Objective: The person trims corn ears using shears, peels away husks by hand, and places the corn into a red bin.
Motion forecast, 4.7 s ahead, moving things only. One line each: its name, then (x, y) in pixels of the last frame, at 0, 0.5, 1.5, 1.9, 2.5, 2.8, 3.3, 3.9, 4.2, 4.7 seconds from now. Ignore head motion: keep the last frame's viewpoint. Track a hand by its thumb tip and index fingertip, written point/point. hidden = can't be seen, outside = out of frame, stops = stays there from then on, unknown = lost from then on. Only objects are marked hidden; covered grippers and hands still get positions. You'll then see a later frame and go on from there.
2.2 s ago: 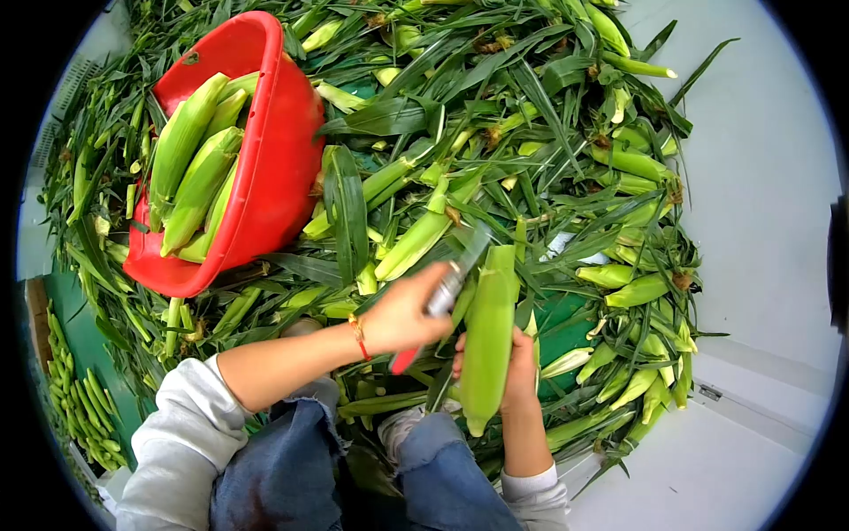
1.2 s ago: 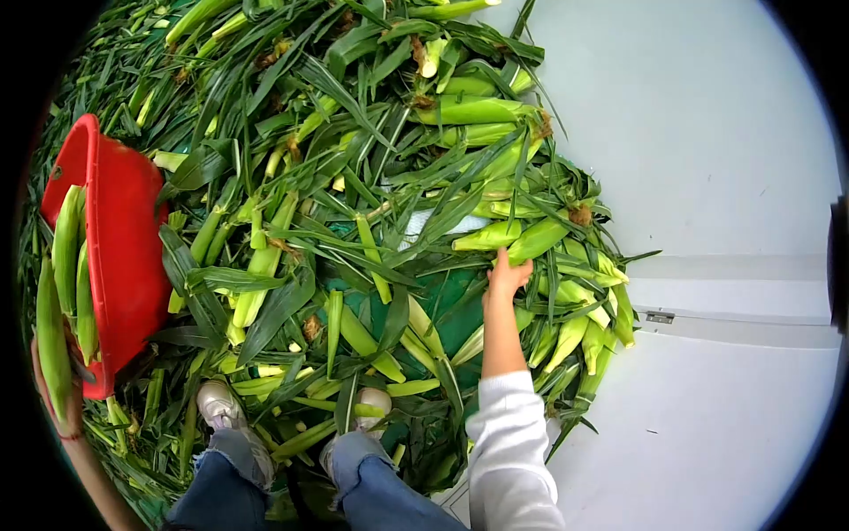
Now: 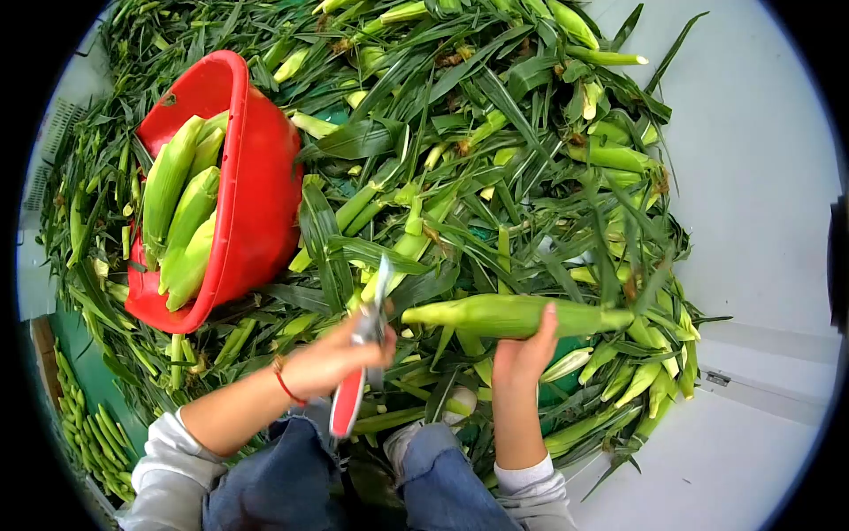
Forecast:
red-handled pruning shears: (366, 339) (403, 382) (389, 365) (413, 363) (434, 361) (396, 338) (377, 310) (395, 310) (379, 296) (360, 299)
green corn ear with brown silk: (511, 316) (497, 327) (530, 333) (488, 342) (477, 345) (489, 341) (453, 356) (434, 336) (441, 326) (434, 328)
left hand: (382, 361)/(393, 308) (419, 398)/(432, 356) (413, 367)/(413, 336) (429, 401)/(420, 332) (437, 384)/(454, 310) (391, 364)/(420, 303) (407, 336)/(404, 296) (409, 339)/(422, 298) (393, 327)/(404, 277) (383, 332)/(396, 282)
right hand: (548, 307)/(548, 299) (559, 322)/(536, 304) (589, 331)/(587, 303) (542, 308)/(510, 296) (481, 338)/(490, 320) (481, 355)/(498, 327) (445, 376)/(466, 335) (413, 348)/(431, 319) (490, 319)/(475, 306) (493, 314)/(482, 289)

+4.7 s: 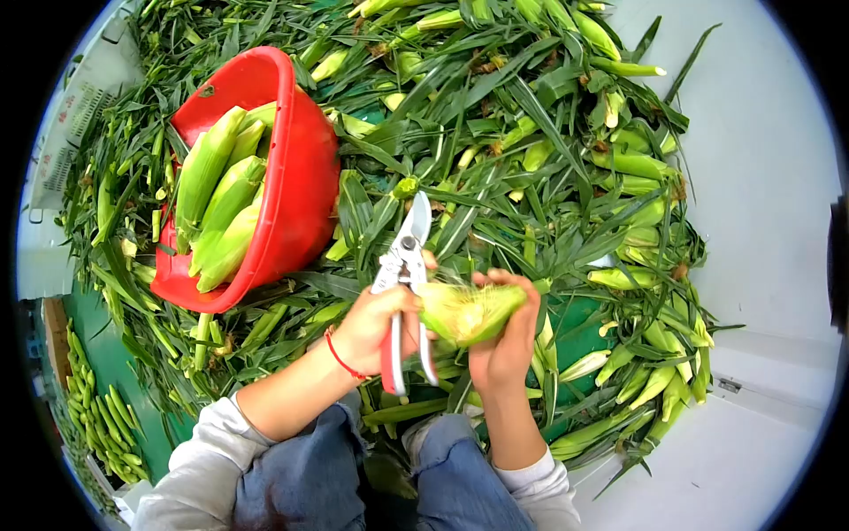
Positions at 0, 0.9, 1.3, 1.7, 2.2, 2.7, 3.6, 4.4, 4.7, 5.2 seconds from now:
red-handled pruning shears: (405, 279) (203, 264) (411, 289) (425, 339) (389, 291) (463, 355) (429, 321) (393, 349) (355, 331) (276, 288)
green corn ear with brown silk: (467, 313) (205, 190) stops
light green corn ear: (624, 279) (623, 277) (608, 293) (488, 280) (558, 308) (565, 302) (498, 313) (479, 324) (210, 257) (184, 175)
leafy green corn ear: hidden hidden hidden hidden hidden hidden hidden hidden (679, 333) (639, 318)
pale green corn husk: hidden hidden hidden hidden (457, 295) (421, 248) (421, 248) hidden hidden hidden
left hand: (425, 309)/(438, 266) (189, 236)/(208, 209) (447, 323)/(440, 274) (458, 361)/(453, 317) (417, 316)/(411, 283) (479, 361)/(485, 336) (425, 348)/(451, 282) (408, 384)/(411, 330) (183, 277)/(209, 251) (278, 269)/(279, 217)
right hand: (525, 298)/(515, 275) (614, 268)/(616, 277) (588, 301)/(590, 298) (480, 359)/(499, 325) (589, 298)/(572, 274) (555, 300)/(584, 290) (487, 350)/(512, 321) (469, 344)/(481, 319) (570, 339)/(573, 320) (633, 337)/(645, 317)

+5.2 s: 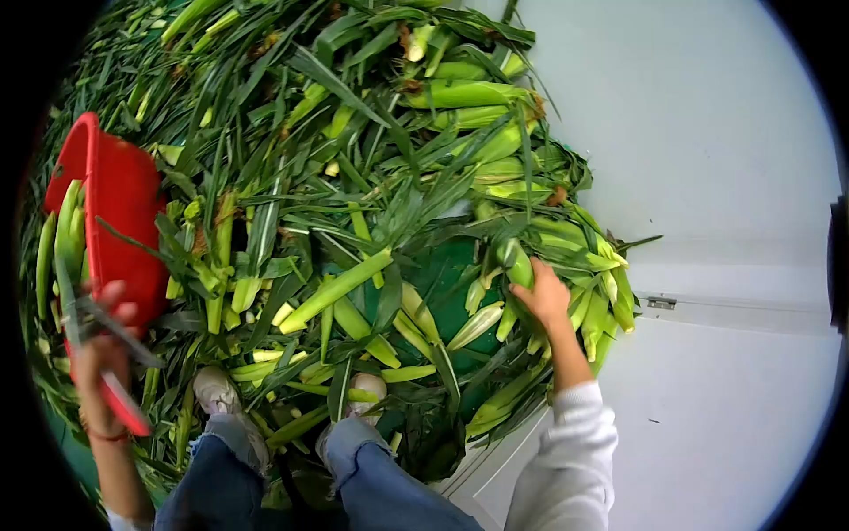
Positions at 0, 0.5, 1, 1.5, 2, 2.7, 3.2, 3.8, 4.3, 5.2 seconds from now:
red-handled pruning shears: (106, 348) (327, 397) (305, 412) (317, 373) (277, 376) (275, 369) (242, 270) (241, 307) (233, 301) (122, 406)
leafy green corn ear: (517, 263) (386, 394) (427, 318) (359, 317) (359, 340) (366, 346) (333, 346) (255, 349) (215, 344) (104, 356)
long narrow corn husk: hidden (495, 277) (164, 255) (164, 255) (164, 255) (164, 255) (164, 255) (164, 255) (164, 255) hidden
left hand: (97, 332)/(95, 283) (340, 426)/(333, 375) (317, 420)/(334, 390) (320, 397)/(318, 332) (281, 404)/(289, 334) (282, 393)/(292, 337) (263, 279)/(261, 234) (259, 313)/(263, 281) (251, 321)/(253, 278) (140, 407)/(148, 360)
right hand: (519, 284)/(529, 260) (425, 359)/(427, 326) (471, 314)/(472, 292) (371, 333)/(399, 296) (391, 354)/(375, 335) (414, 324)/(366, 327) (376, 349)/(353, 334) (308, 373)/(331, 334) (281, 332)/(293, 326) (158, 347)/(168, 264)

